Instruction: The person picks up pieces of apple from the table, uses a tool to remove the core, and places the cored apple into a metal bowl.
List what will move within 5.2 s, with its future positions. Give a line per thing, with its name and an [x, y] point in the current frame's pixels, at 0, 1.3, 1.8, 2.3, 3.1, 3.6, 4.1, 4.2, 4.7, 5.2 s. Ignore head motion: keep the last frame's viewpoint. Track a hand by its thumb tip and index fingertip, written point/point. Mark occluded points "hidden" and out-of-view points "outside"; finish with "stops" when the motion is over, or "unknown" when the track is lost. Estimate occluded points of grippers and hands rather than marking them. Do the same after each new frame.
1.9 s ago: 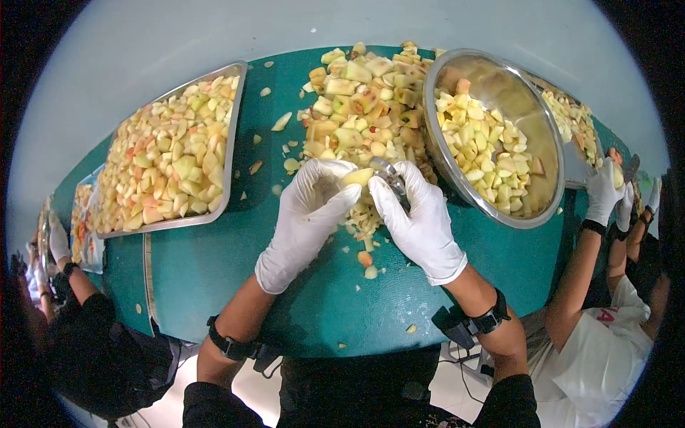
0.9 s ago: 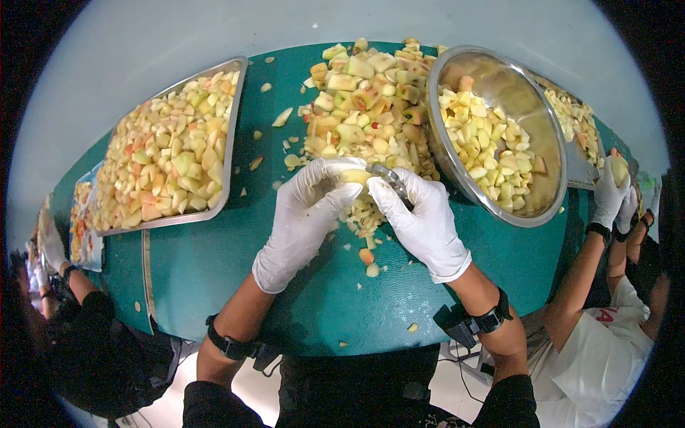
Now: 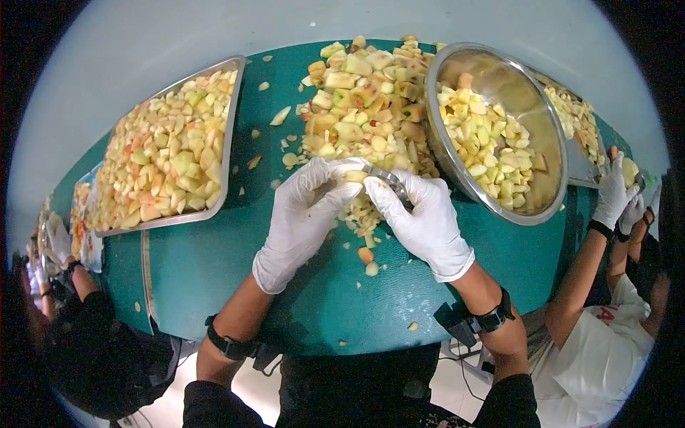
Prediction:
left hand: [353, 191]/[357, 167] [352, 188]/[359, 152] [351, 193]/[360, 161] [351, 194]/[358, 165] [350, 181]/[351, 158] [357, 192]/[355, 173] stops
right hand: [368, 189]/[382, 197] [372, 181]/[381, 190] [368, 190]/[379, 196] [366, 191]/[377, 194] [378, 179]/[383, 170] [370, 187]/[384, 182] [372, 183]/[387, 188] [369, 184]/[387, 187] [365, 192]/[385, 198] [363, 193]/[392, 193]

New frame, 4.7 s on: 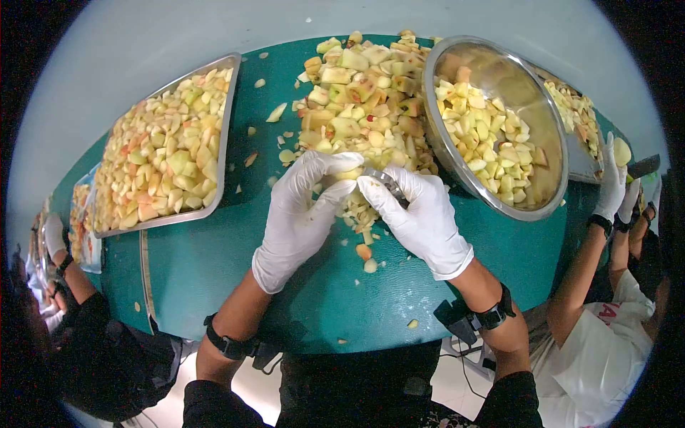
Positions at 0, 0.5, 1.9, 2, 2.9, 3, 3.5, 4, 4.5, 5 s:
metal coring tool: [387, 183] [387, 176] [388, 176] [387, 176] [398, 168] [387, 170] [377, 185] [380, 188] [386, 198] [381, 187]
peeled apple piece: [348, 173] [355, 175] [357, 172] [356, 172] [360, 178] [338, 160] hidden hidden hidden hidden
left hand: [347, 188]/[349, 167] [356, 192]/[354, 164] [349, 186]/[347, 162] [349, 186]/[347, 163] [342, 190]/[340, 173] [326, 173]/[324, 157] [189, 116]/[174, 92] [413, 96]/[427, 72] [479, 129]/[493, 127] [515, 123]/[528, 98]
right hand: [361, 188]/[382, 193] [359, 189]/[389, 189] [362, 186]/[387, 185] [364, 187]/[389, 184] [375, 176]/[384, 175] [369, 179]/[380, 176] [370, 193]/[381, 187] [366, 195]/[372, 185] [367, 197]/[376, 189] [369, 195]/[379, 185]

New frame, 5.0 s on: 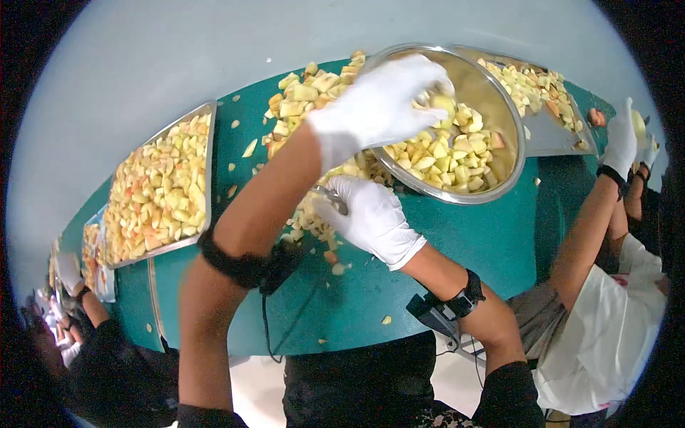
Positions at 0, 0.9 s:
metal coring tool: [333, 198] [330, 184]
peeled apple piece: [440, 104] [305, 179]
left hand: [439, 114]/[449, 86] [295, 189]/[303, 171]
right hand: [322, 206]/[333, 197] [308, 197]/[324, 185]

